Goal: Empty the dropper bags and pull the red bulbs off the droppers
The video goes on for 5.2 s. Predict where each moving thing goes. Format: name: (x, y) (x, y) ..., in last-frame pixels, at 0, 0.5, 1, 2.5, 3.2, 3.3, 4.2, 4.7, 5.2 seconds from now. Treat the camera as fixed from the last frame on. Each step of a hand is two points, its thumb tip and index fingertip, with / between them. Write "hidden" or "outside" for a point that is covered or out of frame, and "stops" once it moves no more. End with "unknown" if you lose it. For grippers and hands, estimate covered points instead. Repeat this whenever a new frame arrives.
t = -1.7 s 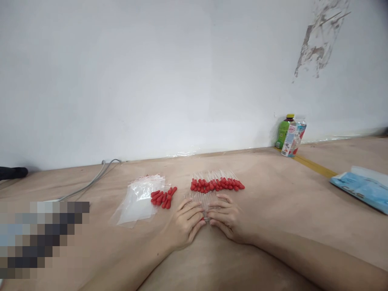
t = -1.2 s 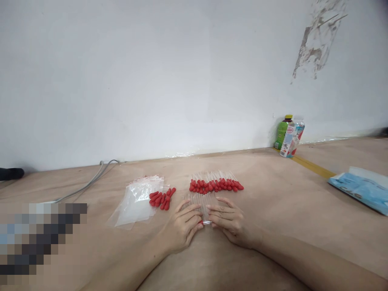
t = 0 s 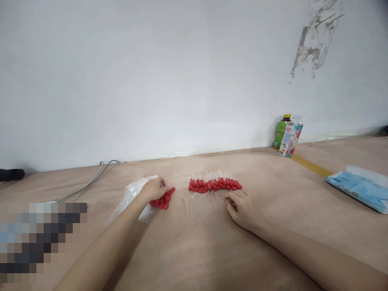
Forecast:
red rubber bulb: hidden (190, 188) (188, 186) (200, 219) (201, 223) (202, 223) (159, 179) hidden hidden
clear glass dropper tube: hidden hidden hidden (205, 218) (207, 223) (208, 223) (226, 195) (219, 201) hidden
left hand: (169, 185)/(164, 186) (191, 180)/(185, 186) (189, 178)/(186, 186) (204, 220)/(207, 215) (203, 224)/(205, 224) (203, 225)/(205, 225) (161, 182)/(162, 179) (164, 179)/(162, 182) (194, 186)/(187, 188)
right hand: (230, 202)/(227, 203) (219, 208)/(217, 204) (222, 202)/(218, 198) (209, 220)/(201, 214) (214, 224)/(205, 220) (215, 225)/(206, 220) (232, 199)/(228, 197) (225, 200)/(222, 202) (225, 198)/(219, 198)

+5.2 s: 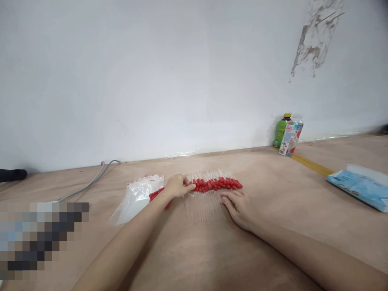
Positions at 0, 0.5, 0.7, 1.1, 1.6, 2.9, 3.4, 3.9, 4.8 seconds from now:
red rubber bulb: (191, 184) (183, 181) (181, 190) (195, 212) (198, 218) (166, 192) (157, 187) (157, 188) hidden
clear glass dropper tube: hidden (185, 173) (184, 180) (209, 207) (207, 216) (220, 199) (218, 200) hidden hidden
red rubber bulb: hidden hidden hidden (184, 192) (184, 192) (184, 192) (184, 192) (185, 189) (180, 184)
left hand: (195, 186)/(188, 188) (184, 182)/(181, 188) (180, 195)/(179, 198) (191, 215)/(192, 213) (200, 221)/(203, 211) (166, 190)/(170, 189) (161, 180)/(159, 183) (190, 186)/(188, 188) (178, 188)/(182, 185)
right hand: (225, 198)/(219, 197) (224, 200)/(218, 196) (224, 199)/(218, 195) (224, 201)/(219, 187) (215, 217)/(210, 214) (226, 200)/(220, 194) (224, 201)/(219, 201) (216, 221)/(212, 204) (221, 219)/(212, 200)

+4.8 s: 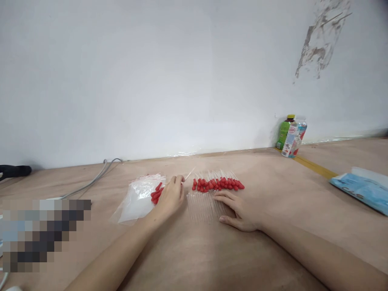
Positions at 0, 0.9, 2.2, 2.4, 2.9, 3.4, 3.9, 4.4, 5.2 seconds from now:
red rubber bulb: (182, 184) (197, 216) (162, 184) (150, 181) (156, 186) hidden hidden hidden hidden
clear glass dropper tube: (189, 175) (205, 215) (226, 192) (227, 196) (223, 199) hidden hidden hidden hidden
red rubber bulb: hidden hidden hidden hidden (195, 185) (195, 183) (189, 185) (199, 212) (204, 220)
clear glass dropper tube: hidden hidden hidden hidden hidden hidden (194, 178) (213, 210) (209, 219)
left hand: (180, 187)/(184, 184) (200, 219)/(203, 211) (163, 187)/(166, 185) (155, 183)/(154, 179) (161, 181)/(161, 184) (198, 181)/(192, 185) (190, 183)/(188, 187) (192, 217)/(195, 219) (205, 221)/(208, 219)
right hand: (223, 219)/(214, 199) (213, 217)/(207, 212) (234, 195)/(228, 191) (234, 199)/(229, 196) (228, 203)/(225, 203) (228, 199)/(225, 199) (229, 199)/(227, 197) (222, 218)/(215, 199) (214, 223)/(208, 219)

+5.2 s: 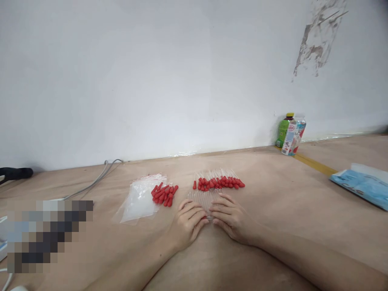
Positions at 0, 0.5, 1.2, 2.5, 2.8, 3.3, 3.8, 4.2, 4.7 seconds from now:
red rubber bulb: (205, 218) (203, 221) (158, 184) hidden hidden hidden hidden hidden hidden
clear glass dropper tube: (210, 217) (214, 220) (228, 194) hidden hidden hidden hidden hidden hidden
red rubber bulb: hidden hidden hidden (201, 182) (200, 178) (195, 209) (201, 219) (205, 221) (204, 226)
clear glass dropper tube: hidden hidden hidden hidden (203, 171) (209, 204) (212, 219) (210, 221) (211, 226)
left hand: (206, 219)/(209, 217) (200, 219)/(205, 219) (158, 184)/(156, 181) (202, 179)/(200, 184) (199, 177)/(198, 185) (191, 212)/(193, 211) (201, 223)/(203, 211) (207, 225)/(208, 222) (206, 228)/(208, 228)
right hand: (215, 220)/(209, 217) (227, 218)/(218, 216) (236, 197)/(232, 197) (230, 198)/(226, 194) (231, 198)/(226, 194) (229, 204)/(225, 186) (217, 219)/(212, 216) (213, 224)/(208, 218) (219, 227)/(211, 225)

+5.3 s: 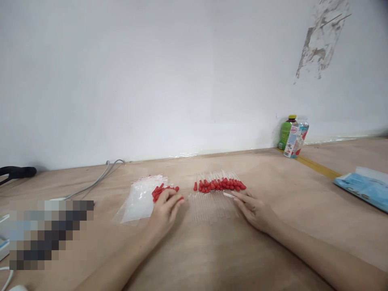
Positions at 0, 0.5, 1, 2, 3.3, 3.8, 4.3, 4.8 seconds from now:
red rubber bulb: (181, 199) (157, 181) hidden hidden hidden hidden hidden hidden
red rubber bulb: (195, 187) (195, 187) (195, 187) (201, 214) (205, 228) (198, 227) (150, 182) hidden
clear glass dropper tube: (196, 177) (196, 177) (196, 177) (215, 211) (212, 228) (220, 222) (237, 195) hidden
left hand: (180, 201)/(184, 199) (163, 183)/(160, 180) (185, 184)/(183, 186) (196, 218)/(198, 219) (206, 230)/(208, 231) (198, 227)/(201, 228) (157, 181)/(156, 183) (174, 178)/(172, 180)
right hand: (239, 203)/(230, 196) (236, 201)/(233, 202) (231, 203)/(230, 199) (224, 218)/(218, 201) (221, 229)/(212, 226) (238, 222)/(224, 218) (242, 199)/(239, 197) (237, 198)/(232, 197)

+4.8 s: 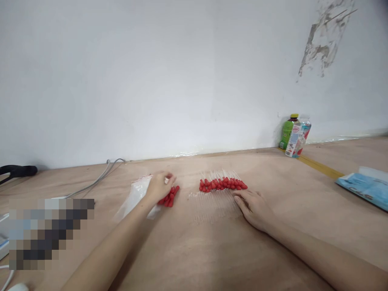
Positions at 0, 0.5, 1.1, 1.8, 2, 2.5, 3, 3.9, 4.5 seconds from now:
red rubber bulb: (202, 186) (201, 185) (196, 210) (204, 221) (204, 222) (200, 226) (150, 178) hidden hidden
clear glass dropper tube: hidden hidden (210, 205) (214, 223) (211, 223) (214, 224) (228, 194) hidden hidden
left hand: (175, 177)/(173, 179) (204, 182)/(199, 187) (190, 213)/(192, 212) (205, 224)/(209, 221) (206, 226)/(209, 222) (199, 224)/(204, 223) (153, 180)/(154, 176) (191, 184)/(189, 184) (204, 179)/(202, 178)
right hand: (238, 197)/(233, 196) (239, 195)/(236, 194) (229, 212)/(224, 192) (215, 225)/(210, 219) (216, 224)/(210, 223) (229, 223)/(219, 220) (233, 197)/(229, 196) (228, 202)/(226, 197) (237, 194)/(234, 194)

